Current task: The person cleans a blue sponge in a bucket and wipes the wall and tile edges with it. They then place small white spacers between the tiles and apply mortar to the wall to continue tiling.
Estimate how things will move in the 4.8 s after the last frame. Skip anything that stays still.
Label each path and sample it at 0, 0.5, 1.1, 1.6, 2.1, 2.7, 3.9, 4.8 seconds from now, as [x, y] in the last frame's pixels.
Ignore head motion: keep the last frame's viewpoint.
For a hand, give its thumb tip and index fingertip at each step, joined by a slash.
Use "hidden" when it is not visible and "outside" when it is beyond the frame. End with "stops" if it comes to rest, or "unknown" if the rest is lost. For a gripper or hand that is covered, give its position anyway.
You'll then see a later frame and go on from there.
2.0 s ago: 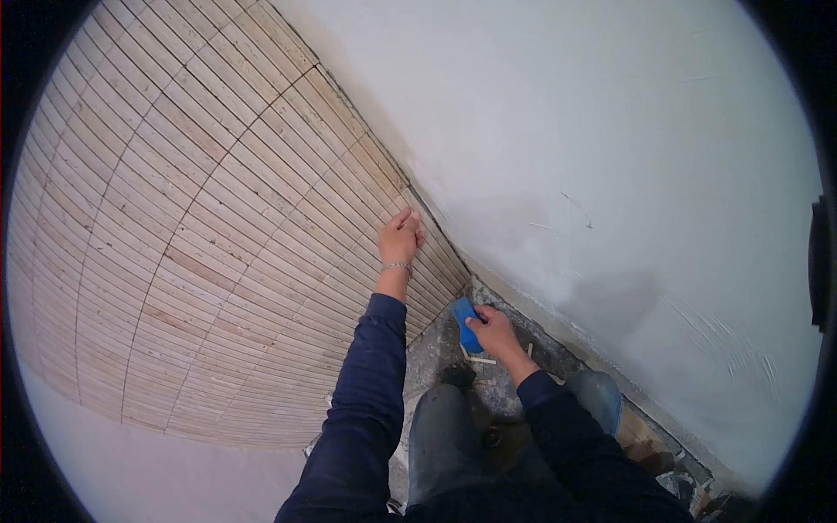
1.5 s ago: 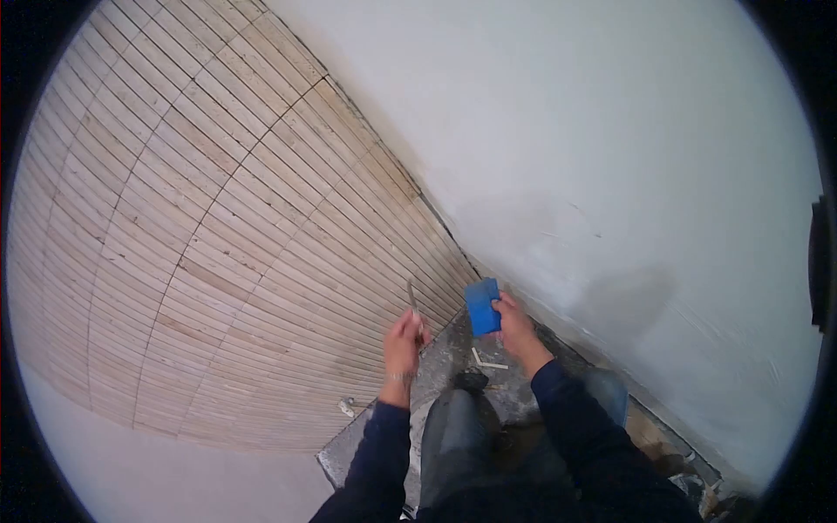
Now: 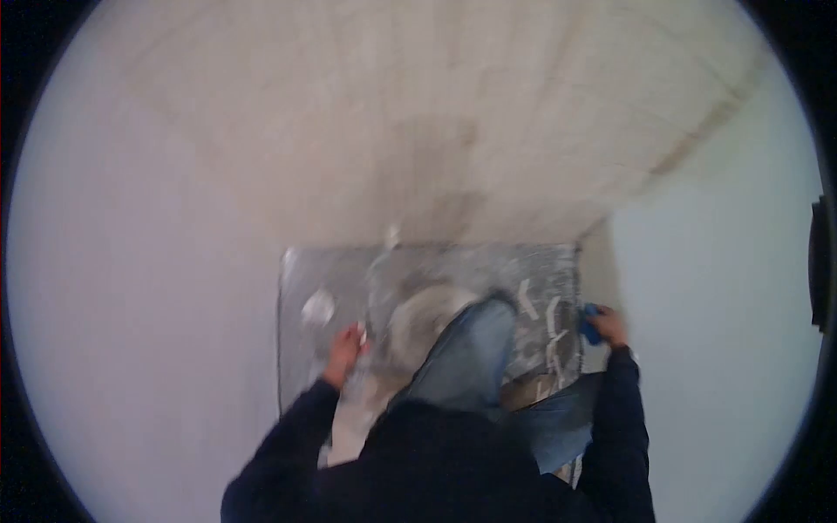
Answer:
blue sponge: [591, 324] [603, 351] [647, 386] [660, 424] [652, 416] [571, 517] [538, 513] [538, 513]
small white tile spacer: hidden hidden hidden hidden hidden hidden [680, 372] [633, 359]
left hand: [360, 329]/[364, 333] [315, 330]/[300, 323] [514, 370]/[521, 338] [516, 354]/[524, 331] [515, 342]/[515, 318] [513, 336]/[512, 314] [517, 335]/[515, 316] [520, 334]/[518, 317]
right hand: [588, 319]/[590, 312] [601, 354]/[616, 336] [634, 392]/[651, 373] [641, 432]/[659, 418] [640, 430]/[660, 405] [574, 513]/[575, 519] [682, 376]/[682, 366] [636, 365]/[637, 355]

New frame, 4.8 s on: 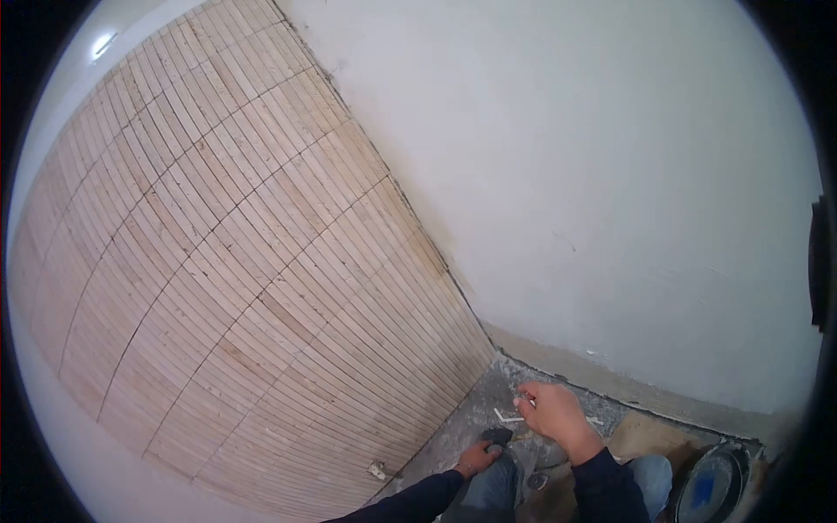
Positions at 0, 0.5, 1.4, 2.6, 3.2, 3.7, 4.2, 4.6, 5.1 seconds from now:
small white tile spacer: [518, 400] [522, 387] [520, 381] [505, 381] hidden hidden hidden hidden hidden
left hand: [500, 450]/[493, 441] [376, 180]/[372, 183] [356, 131]/[352, 117] [361, 138]/[362, 134] outside [332, 302]/[331, 327] [346, 112]/[350, 137] [346, 108]/[348, 139] [351, 119]/[350, 145]
right hand: [521, 402]/[524, 390] [522, 392]/[527, 383] [518, 386]/[524, 377] [509, 381]/[510, 374] [583, 491]/[585, 492] outside unknown

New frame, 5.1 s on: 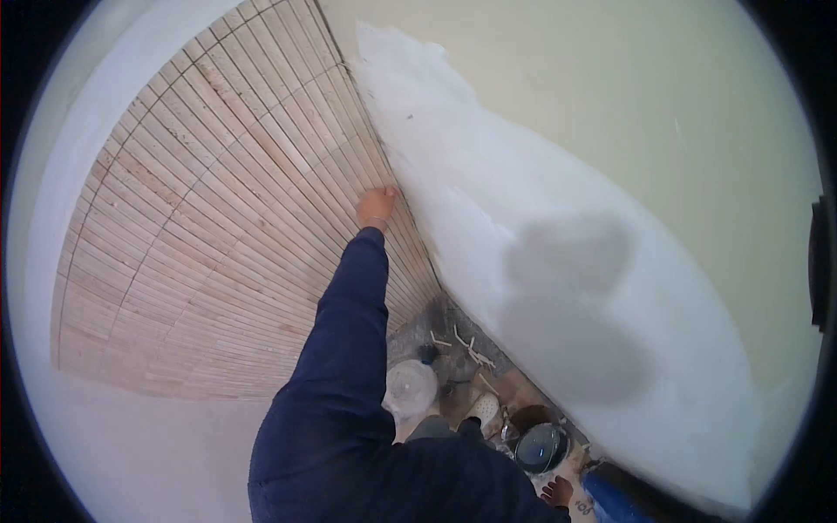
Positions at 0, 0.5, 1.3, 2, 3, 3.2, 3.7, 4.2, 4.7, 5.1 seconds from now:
left hand: [393, 184]/[386, 200] [399, 195]/[388, 203] [402, 205]/[394, 210] [403, 205]/[404, 217] [420, 405]/[426, 403] [408, 356]/[406, 346] [418, 303]/[414, 288] [430, 394]/[417, 376] [400, 388]/[395, 374] [345, 368]/[347, 358]
right hand: [560, 476]/[556, 477] [553, 497]/[551, 497] [570, 481]/[568, 480] [655, 394]/[656, 379] [669, 372]/[653, 377] [676, 371]/[656, 380] [674, 370]/[657, 377] [669, 372]/[652, 376] [493, 405]/[499, 407] [447, 343]/[454, 335]

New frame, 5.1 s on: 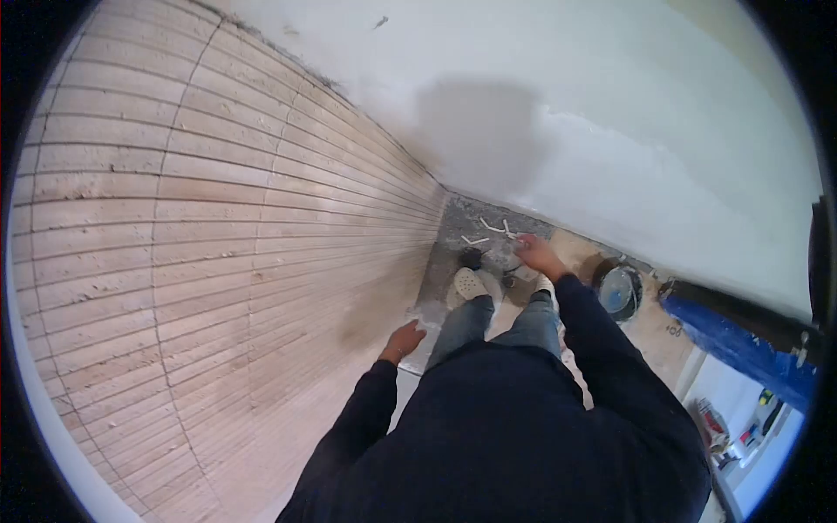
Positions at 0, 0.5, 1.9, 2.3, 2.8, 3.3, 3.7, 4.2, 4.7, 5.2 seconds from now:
left hand: [425, 333]/[418, 321] [387, 385]/[388, 382] [380, 361]/[377, 353] [377, 362]/[376, 356] [379, 365]/[375, 356] [379, 364]/[374, 356] [378, 366]/[378, 359] [379, 366]/[379, 363] [379, 361]/[381, 353] [418, 355]/[416, 347]
right hand: [513, 252]/[513, 239] [406, 165]/[400, 141] [399, 158]/[397, 142] [400, 158]/[398, 141] [400, 162]/[399, 140] [399, 161]/[400, 141] [400, 163]/[401, 142] [411, 166]/[413, 147] [455, 284]/[457, 275] [527, 298]/[526, 290]

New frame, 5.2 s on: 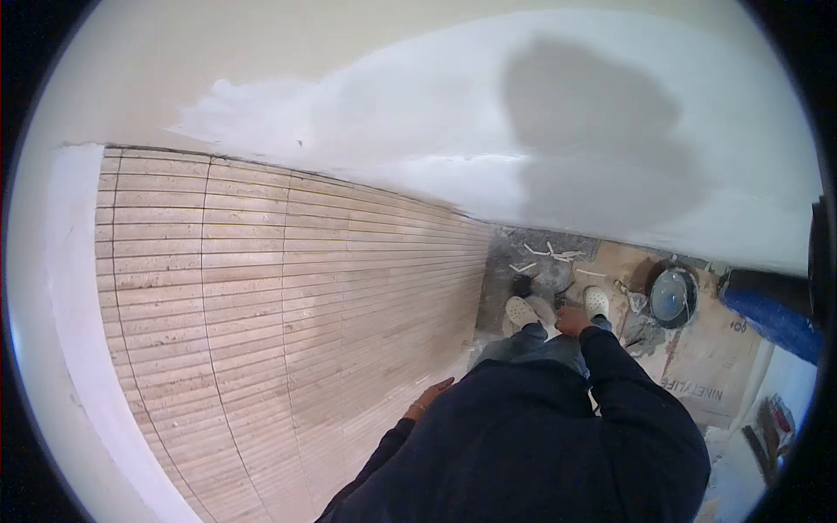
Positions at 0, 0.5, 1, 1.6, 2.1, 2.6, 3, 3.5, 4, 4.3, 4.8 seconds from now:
left hand: [454, 386]/[455, 379] [504, 355]/[492, 342] [532, 330]/[518, 318] [518, 336]/[505, 325] [511, 317]/[501, 304] [353, 207]/[342, 196] [338, 199]/[329, 191] [331, 199]/[322, 190] [329, 195]/[318, 186] [330, 199]/[316, 186] [339, 204]/[324, 193]
right hand: [557, 323]/[558, 314] [634, 311]/[635, 305] [642, 337]/[644, 330] [642, 320]/[643, 314] [653, 322]/[653, 316] [659, 325]/[657, 324] [655, 329]/[654, 325] [654, 325]/[654, 323] [659, 321]/[657, 325] [657, 328]/[656, 331] [658, 327]/[659, 322]

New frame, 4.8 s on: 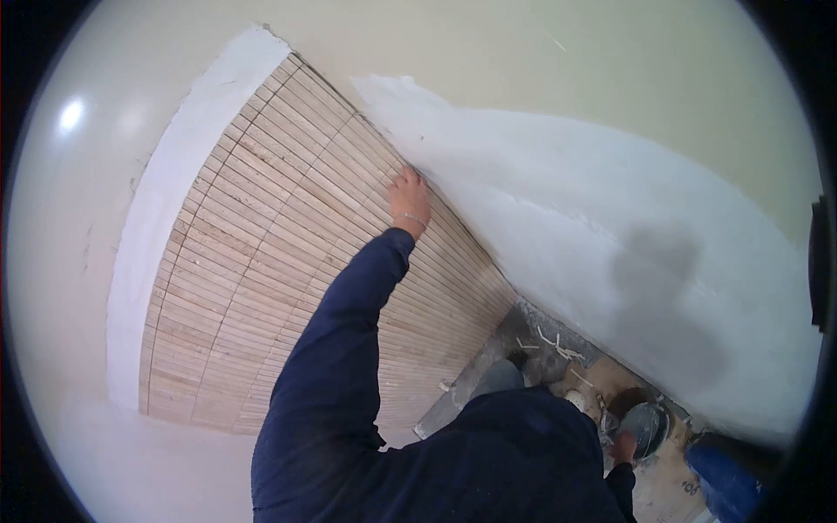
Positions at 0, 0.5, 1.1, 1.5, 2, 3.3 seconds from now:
left hand: [420, 196]/[415, 183] [497, 377]/[492, 370] [504, 401]/[490, 388] [488, 406]/[482, 405] [486, 402]/[481, 391] [459, 432]/[469, 425]
right hand: [615, 438]/[617, 435] [617, 423]/[620, 420] [608, 428]/[610, 426] [605, 437]/[606, 436] [596, 408]/[599, 408] [497, 476]/[498, 467]

